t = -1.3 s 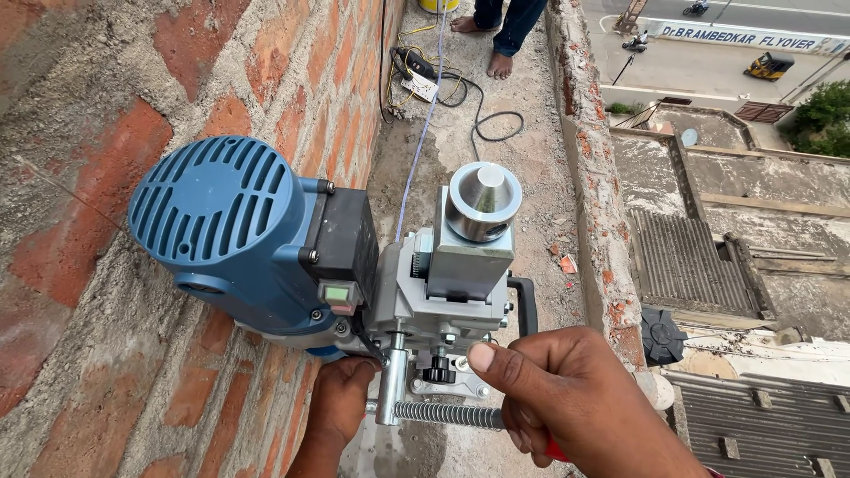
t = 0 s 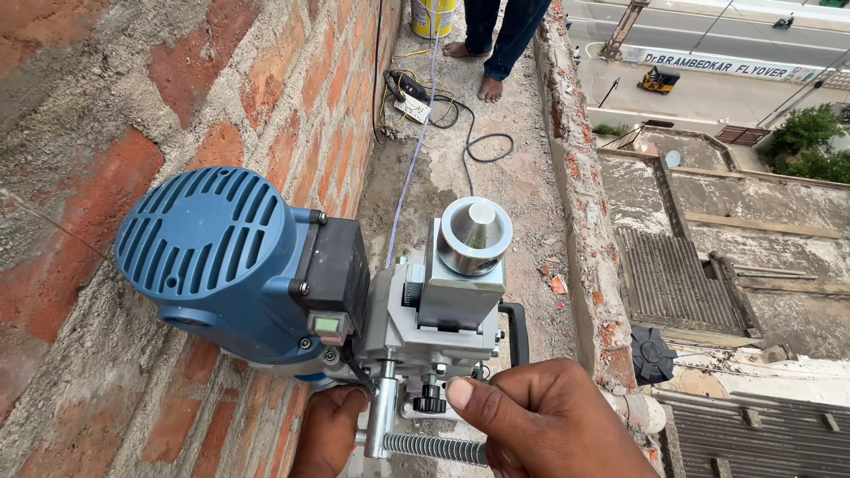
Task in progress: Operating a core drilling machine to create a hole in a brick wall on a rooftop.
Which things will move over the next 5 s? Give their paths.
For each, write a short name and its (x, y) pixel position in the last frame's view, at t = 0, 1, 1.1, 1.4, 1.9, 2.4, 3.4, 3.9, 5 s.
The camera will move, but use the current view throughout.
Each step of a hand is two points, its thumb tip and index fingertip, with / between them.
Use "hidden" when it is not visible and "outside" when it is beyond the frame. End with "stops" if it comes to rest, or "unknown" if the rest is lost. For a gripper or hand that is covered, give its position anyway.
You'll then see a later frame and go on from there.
right hand: (460, 376)/(516, 445) (451, 377)/(502, 450) (450, 376)/(500, 451) (445, 378)/(499, 456) (437, 379)/(494, 457) (432, 375)/(496, 453) (422, 375)/(490, 460) (417, 377)/(485, 461) (408, 382)/(472, 456)

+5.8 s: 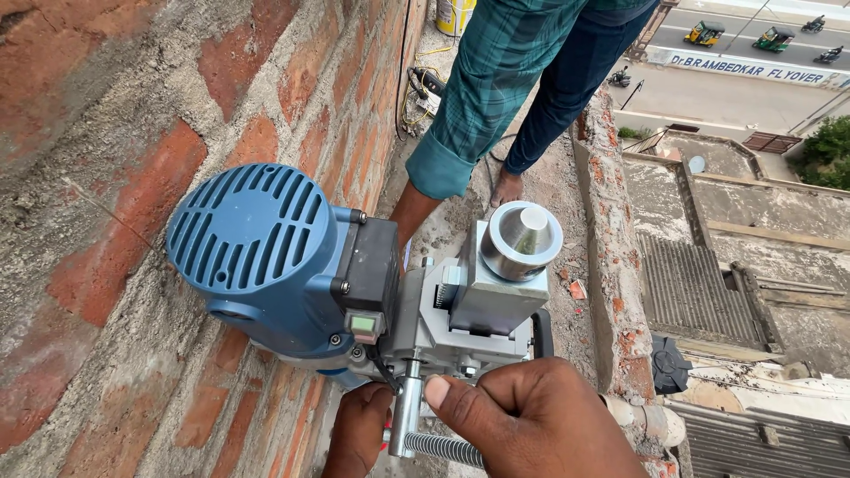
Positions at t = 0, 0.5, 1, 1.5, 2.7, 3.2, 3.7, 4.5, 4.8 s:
left hand: (388, 391)/(395, 406) (388, 392)/(399, 405) (382, 395)/(391, 398) (358, 415)/(352, 429) (389, 450)/(387, 431) (385, 445)/(385, 427) (386, 447)/(383, 436) (387, 455)/(386, 442) (393, 454)/(391, 445)
right hand: (434, 381)/(506, 460) (437, 382)/(502, 459) (440, 389)/(497, 466) (438, 380)/(501, 462) (446, 372)/(501, 441) (423, 367)/(490, 437) (406, 372)/(473, 458) (391, 377)/(465, 468) (385, 376)/(460, 471)

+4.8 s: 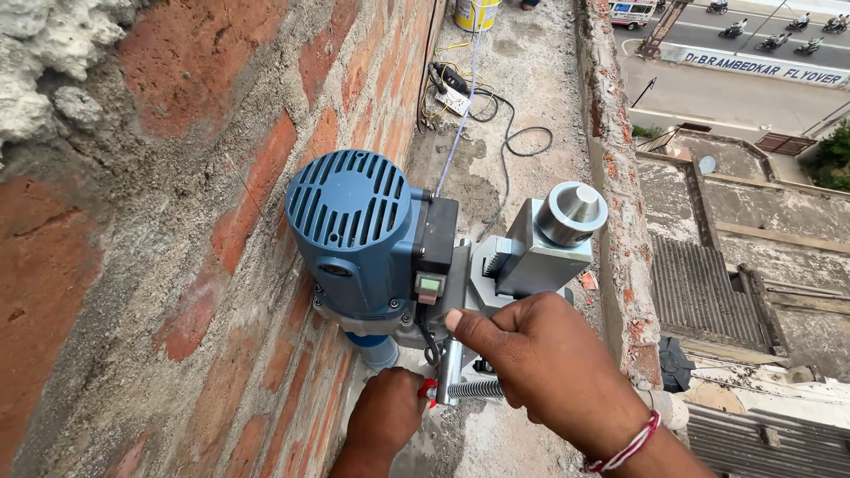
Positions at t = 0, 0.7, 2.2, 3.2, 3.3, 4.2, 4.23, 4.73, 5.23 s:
steel drill feed handle with red knobs: (475, 389) (474, 388) (467, 388) (462, 389) (461, 389) (451, 392) (451, 393) stops
left hand: (424, 404)/(421, 398) (438, 429)/(417, 378) (443, 403)/(419, 374) (451, 407)/(431, 371) (451, 407)/(431, 371) (451, 405)/(430, 367) (451, 405)/(430, 368) (449, 401)/(436, 370) (447, 405)/(434, 375)
right hand: (444, 310)/(509, 384) (440, 309)/(505, 381) (433, 297)/(487, 376) (414, 314)/(481, 379) (414, 316)/(476, 380) (407, 325)/(461, 382) (407, 327)/(464, 384) (393, 322)/(464, 380) (385, 326)/(446, 383)

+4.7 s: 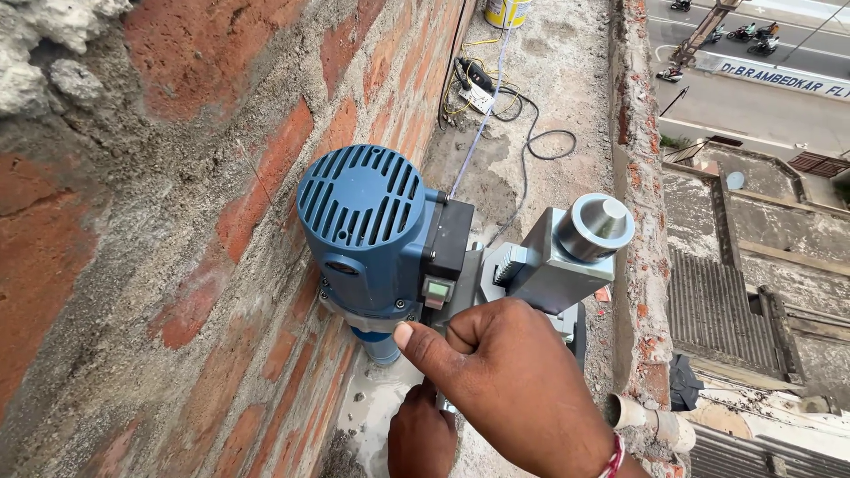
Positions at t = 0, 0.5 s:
right hand: (399, 332)/(468, 398) (390, 335)/(449, 399)

